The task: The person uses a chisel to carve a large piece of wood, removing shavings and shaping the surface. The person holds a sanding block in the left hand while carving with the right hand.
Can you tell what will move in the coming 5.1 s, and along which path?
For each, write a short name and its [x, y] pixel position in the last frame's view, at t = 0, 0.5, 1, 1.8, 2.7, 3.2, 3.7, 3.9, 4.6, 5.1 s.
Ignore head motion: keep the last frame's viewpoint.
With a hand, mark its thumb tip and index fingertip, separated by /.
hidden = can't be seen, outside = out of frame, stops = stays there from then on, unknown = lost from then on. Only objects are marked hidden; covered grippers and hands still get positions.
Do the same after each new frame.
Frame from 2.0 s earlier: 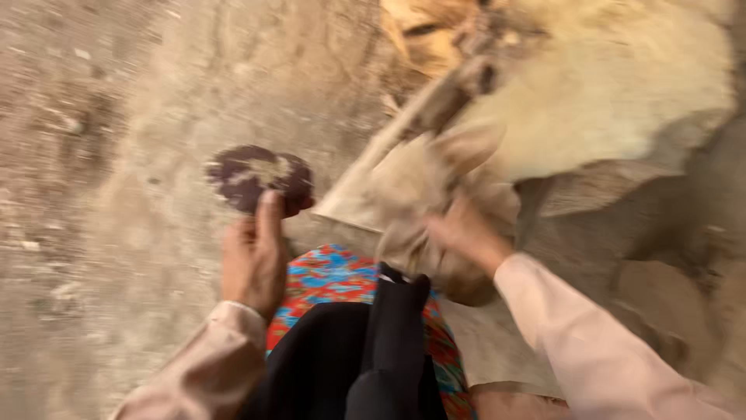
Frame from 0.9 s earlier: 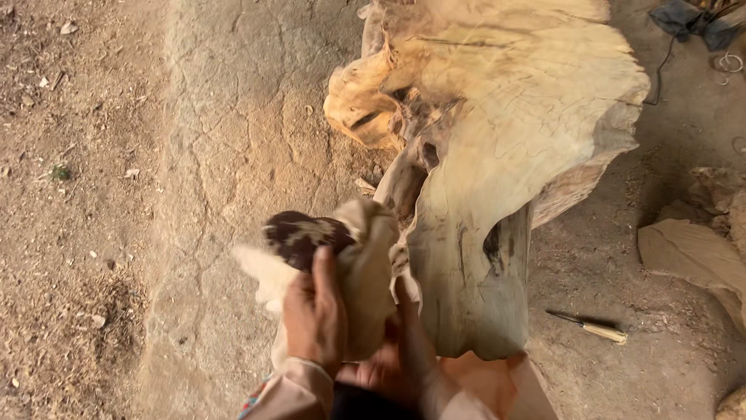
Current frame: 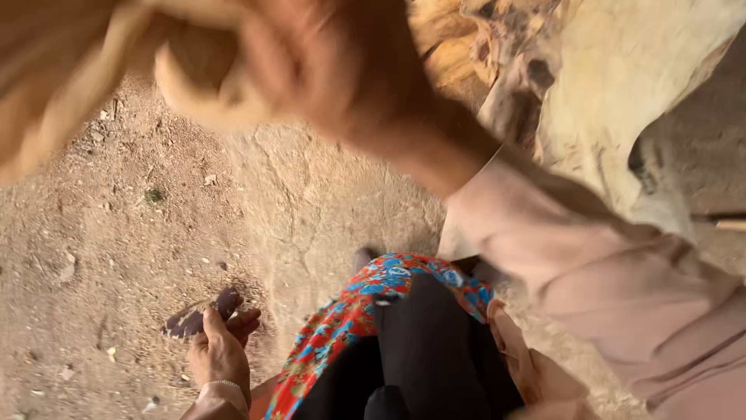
worn maroon sanding disc: [202, 314] [232, 313] [208, 330] [245, 320] [200, 350] [166, 345] [186, 335] [202, 324] [257, 290] [329, 258]
beige cloth with orange stripe: [128, 64] [384, 140] [505, 176] [373, 83] [316, 259] [283, 365] [427, 238] [496, 177] [664, 266] outside
left hand: [209, 307]/[237, 306] [236, 307]/[259, 302] [210, 322]/[234, 320] [246, 316]/[267, 309] [202, 344]/[236, 339] [169, 341]/[198, 333] [187, 330]/[221, 325] [203, 322]/[239, 318] [262, 293]/[291, 289] [338, 262]/[355, 266]
right hand: [315, 60]/[302, 33] [393, 289]/[393, 280] [450, 210]/[467, 206] [425, 98]/[432, 78] [592, 150]/[596, 142] [318, 299]/[311, 300] unknown

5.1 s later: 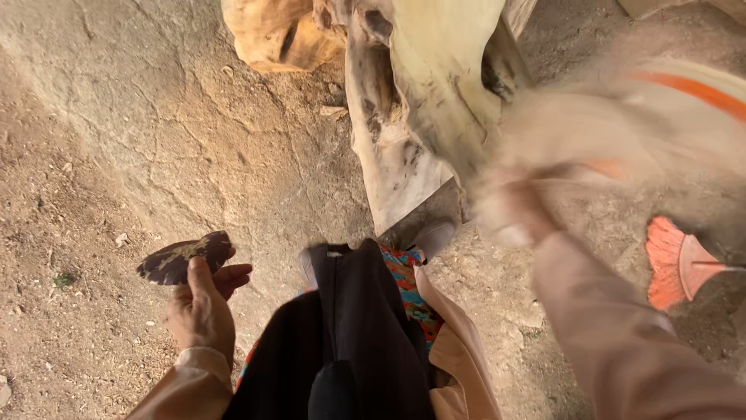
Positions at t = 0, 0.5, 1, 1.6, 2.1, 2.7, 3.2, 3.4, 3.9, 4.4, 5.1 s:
worn maroon sanding disc: [185, 258] [271, 221] [392, 209] [477, 206] [545, 167] [490, 130] [484, 118] [485, 111] [487, 109] [482, 109] [475, 110]
beige cloth with orange stripe: [618, 128] [385, 18] outside stops
wooden-handled chisel: [602, 108] [602, 108] [602, 108] [602, 108] [602, 108] [602, 108] [602, 108] [602, 108] hidden hidden [596, 79]
left hand: [193, 258]/[223, 256] [285, 221]/[306, 214] [397, 234]/[393, 223] [468, 210]/[450, 195] [542, 165]/[520, 172] [494, 121]/[479, 129] [487, 115]/[470, 126] [485, 105]/[467, 102] [488, 103]/[474, 105] unknown
right hand: [470, 183]/[454, 176] outside [480, 270]/[466, 263] [586, 284]/[565, 275] [694, 159]/[671, 159] [570, 142]/[552, 145] [657, 148]/[644, 152] [634, 135]/[623, 133] [573, 131]/[572, 121] [559, 116]/[562, 107] [580, 88]/[584, 83]

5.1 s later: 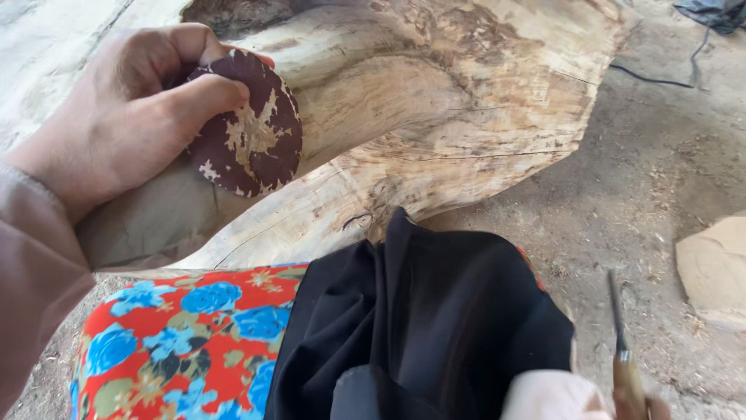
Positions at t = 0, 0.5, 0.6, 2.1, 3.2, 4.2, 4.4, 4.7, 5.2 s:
worn maroon sanding disc: [244, 124] [251, 118] [252, 115] [164, 62] [150, 44] [155, 36] stops
wooden-handled chisel: [625, 367] [493, 165] [444, 140] [397, 62] [365, 90] [392, 71] [352, 92] [413, 63] [400, 70]
left hand: [234, 94]/[231, 102] [245, 87]/[233, 103] [246, 83]/[237, 97] [103, 22]/[123, 16] [112, 11]/outside [113, 5]/outside stops
right hand: [589, 361]/[603, 360] [516, 228]/[502, 186] [479, 205]/[459, 148] [423, 91]/[415, 39] [384, 116]/[380, 78] [413, 97]/[407, 61] [363, 119]/[365, 77] [430, 87]/[424, 50] [401, 93]/[390, 54]

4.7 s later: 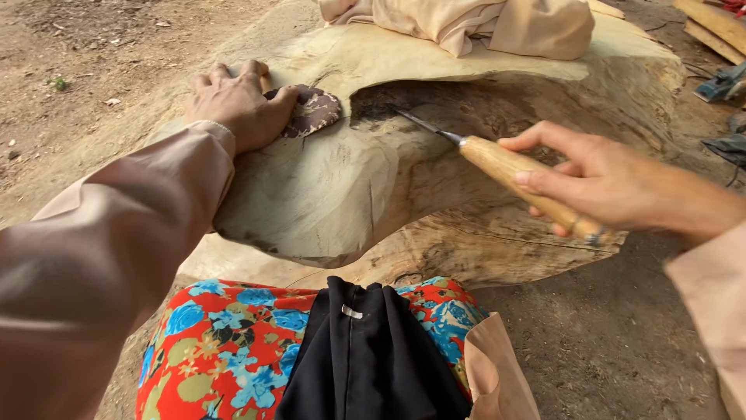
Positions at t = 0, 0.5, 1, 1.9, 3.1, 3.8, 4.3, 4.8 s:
wooden-handled chisel: [494, 161] [486, 165] [468, 167] [480, 156] [463, 163] [459, 165] [470, 162] [479, 160]
right hand: [512, 181]/[507, 154] [492, 182]/[482, 153] [478, 184]/[474, 158] [518, 200]/[515, 154] [470, 190]/[498, 171] [458, 191]/[487, 176] [473, 184]/[502, 168] [472, 189]/[502, 164]

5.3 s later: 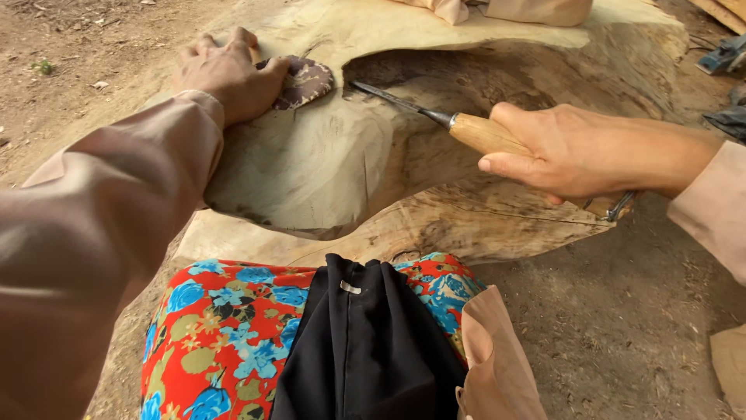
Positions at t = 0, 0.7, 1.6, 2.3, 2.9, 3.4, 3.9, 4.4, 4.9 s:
wooden-handled chisel: [480, 134] [460, 143] [466, 128] [444, 137] [453, 136] [475, 149] [471, 119] [496, 106] [478, 97]
left hand: [287, 61]/[249, 42] [285, 60]/[245, 43] [288, 57]/[249, 41] [284, 59]/[247, 39] [287, 56]/[247, 35] [286, 56]/[246, 38] [295, 51]/[254, 33] [291, 50]/[260, 28] [289, 50]/[262, 32]
right hand: [469, 166]/[497, 153] [463, 165]/[500, 156] [461, 153]/[496, 141] [442, 163]/[477, 163] [449, 163]/[483, 165] [480, 171]/[517, 163] [458, 123]/[496, 148] [460, 96]/[482, 134] [453, 76]/[461, 124]

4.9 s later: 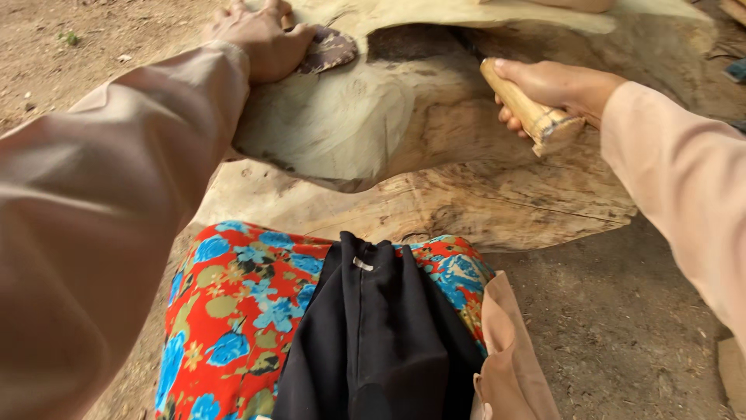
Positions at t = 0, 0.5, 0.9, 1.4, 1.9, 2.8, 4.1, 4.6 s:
wooden-handled chisel: [500, 81] [483, 82] [487, 86] [509, 86] [530, 90] [499, 86] [487, 80] [488, 92]
right hand: [476, 58]/[481, 108] [475, 64]/[479, 109] [481, 67]/[486, 105] [481, 70]/[492, 114] [505, 83]/[529, 113] [485, 91]/[513, 110] [472, 77]/[499, 113] [477, 96]/[510, 118]

